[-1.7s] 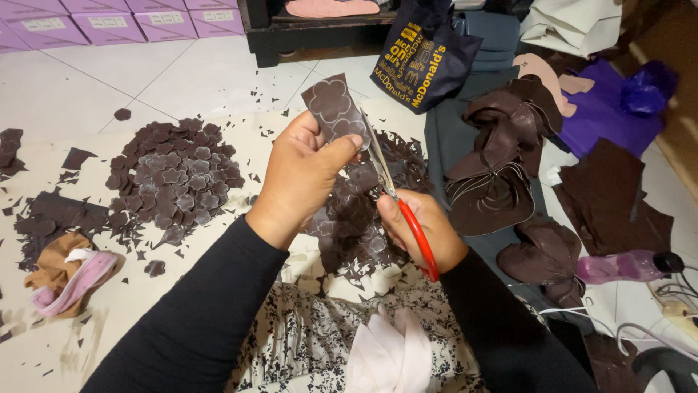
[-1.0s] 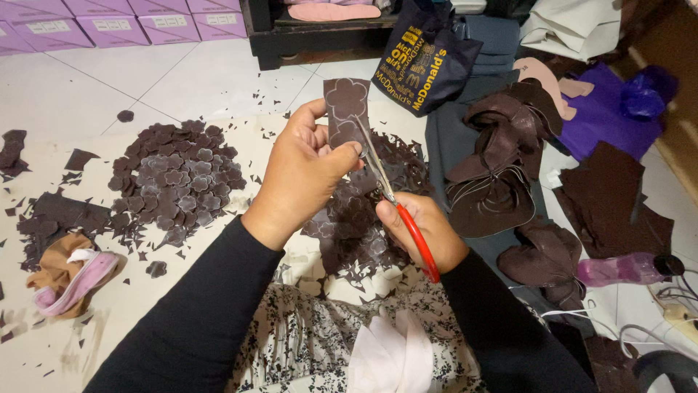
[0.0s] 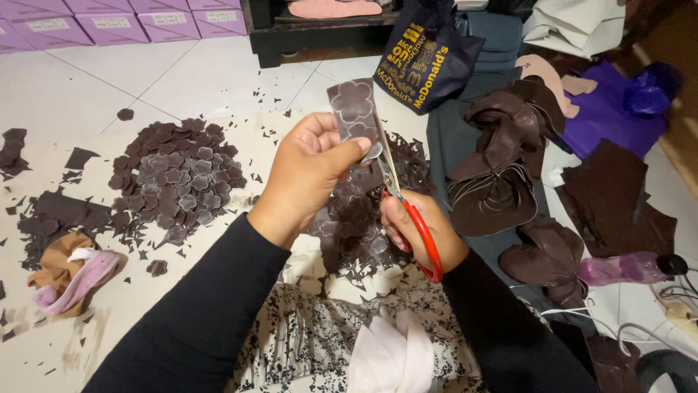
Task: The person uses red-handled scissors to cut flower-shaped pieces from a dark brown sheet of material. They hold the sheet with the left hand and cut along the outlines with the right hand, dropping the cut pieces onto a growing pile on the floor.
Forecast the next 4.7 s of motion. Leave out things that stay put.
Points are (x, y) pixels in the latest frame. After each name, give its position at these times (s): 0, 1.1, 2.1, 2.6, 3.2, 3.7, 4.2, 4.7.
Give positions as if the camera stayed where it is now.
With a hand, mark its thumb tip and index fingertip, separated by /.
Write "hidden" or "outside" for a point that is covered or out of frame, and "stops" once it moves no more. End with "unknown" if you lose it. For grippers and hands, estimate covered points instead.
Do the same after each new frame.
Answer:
dark brown strip with flower outlines: (357, 118) (353, 119) (352, 123) (360, 121) (365, 118) (372, 124) (374, 129) (374, 132)
left hand: (365, 141)/(355, 127) (365, 138)/(352, 135) (357, 143)/(344, 124) (354, 144)/(346, 127) (355, 141)/(350, 132) (357, 147)/(350, 134) (358, 144)/(354, 140) (367, 148)/(359, 148)

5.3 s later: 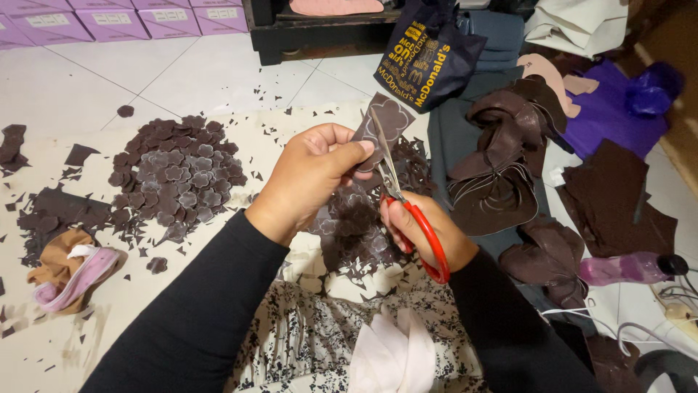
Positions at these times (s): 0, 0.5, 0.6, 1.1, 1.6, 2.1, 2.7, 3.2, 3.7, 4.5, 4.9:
dark brown strip with flower outlines: (380, 131) (379, 130) (379, 129) (377, 124) (374, 127) (367, 135) (353, 147) (349, 148) (356, 137) stops
left hand: (366, 146)/(365, 151) (366, 145)/(366, 148) (365, 146)/(367, 149) (364, 143)/(366, 147) (361, 142)/(361, 147) (352, 143)/(354, 144) (358, 153)/(353, 160) (355, 154)/(349, 162) (362, 137)/(366, 137) (371, 138)/(371, 140) (371, 144)/(372, 141)

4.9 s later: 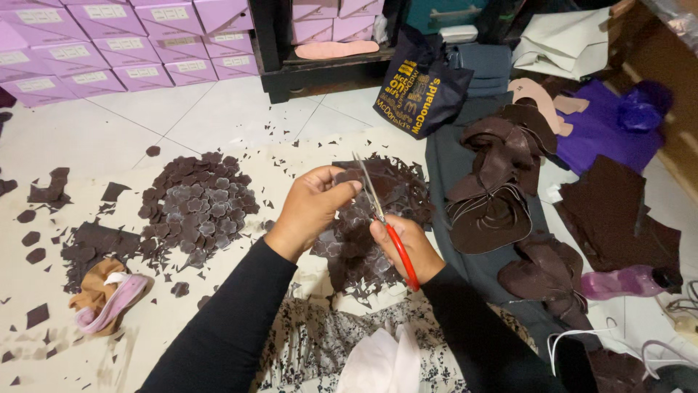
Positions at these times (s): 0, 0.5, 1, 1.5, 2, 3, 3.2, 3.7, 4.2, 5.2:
left hand: (356, 185)/(358, 182) (362, 183)/(363, 186) (352, 185)/(354, 186) (348, 187)/(349, 191) (346, 190)/(340, 201) (348, 191)/(345, 201) (348, 187)/(346, 192) (357, 191)/(354, 192) (359, 187)/(361, 184) (353, 184)/(353, 180)

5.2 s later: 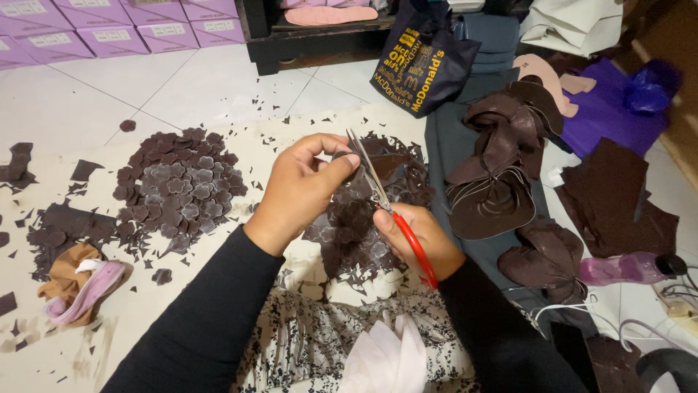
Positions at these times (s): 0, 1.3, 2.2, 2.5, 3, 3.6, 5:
red-handled scissors: (389, 210) (430, 180) (440, 178) (436, 174) (418, 163) (392, 222) (383, 233)
dark brown strip with flower outlines: (344, 159) (231, 145) hidden hidden hidden hidden hidden
dark brown flower piece with thin forked tail: hidden hidden (378, 197) (381, 179) (378, 163) (345, 160) (343, 162)
left hand: (354, 159)/(353, 155) (235, 131)/(235, 127) (374, 195)/(372, 185) (373, 180)/(348, 154) (375, 162)/(382, 159) (350, 170)/(351, 167) (349, 175)/(347, 167)
right hand: (378, 213)/(389, 240) (399, 193)/(412, 191) (398, 198)/(406, 194) (396, 188)/(405, 183) (381, 183)/(394, 181) (356, 243)/(368, 234) (364, 236)/(367, 250)

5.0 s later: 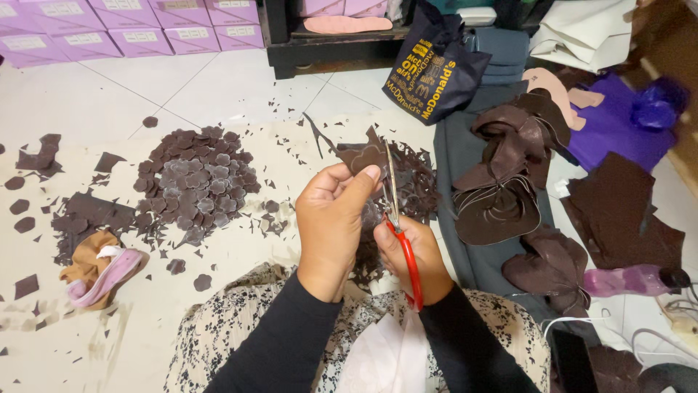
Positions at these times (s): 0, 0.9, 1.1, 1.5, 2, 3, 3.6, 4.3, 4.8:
dark brown flower piece with thin forked tail: (365, 160) (373, 166) (375, 173) (379, 174) (373, 174) (356, 167) stops
left hand: (370, 172)/(368, 165) (378, 176)/(372, 178) (378, 178)/(376, 171) (384, 178)/(381, 176) (375, 178)/(376, 176) (360, 171)/(354, 174) (365, 171)/(361, 167) (364, 173)/(365, 172) (362, 174)/(366, 173)
right hand: (380, 229)/(381, 243) (383, 227)/(378, 236) (388, 226)/(379, 237) (394, 221)/(384, 239) (394, 230)/(381, 244) (381, 230)/(383, 251) (388, 224)/(389, 250) (383, 233)/(379, 250) (387, 234)/(384, 252)

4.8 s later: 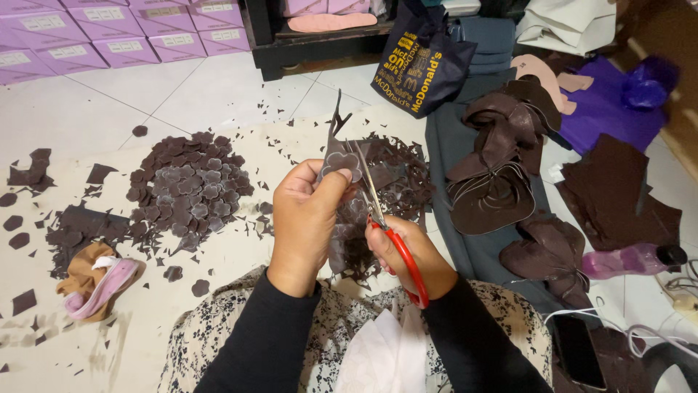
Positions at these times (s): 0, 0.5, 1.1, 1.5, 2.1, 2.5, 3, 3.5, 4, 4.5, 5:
dark brown flower piece with thin forked tail: (340, 163) (341, 156) (338, 155) (336, 156) (343, 164) (342, 164) (348, 168) (342, 162) (346, 165) (347, 164) (350, 175)
left hand: (343, 171)/(348, 170) (343, 166)/(345, 156) (343, 164)/(343, 155) (340, 163)/(334, 151) (350, 173)/(335, 157) (346, 171)/(336, 156) (345, 170)/(344, 159) (345, 169)/(337, 154) (351, 172)/(342, 159) (352, 171)/(343, 160) (353, 176)/(343, 177)

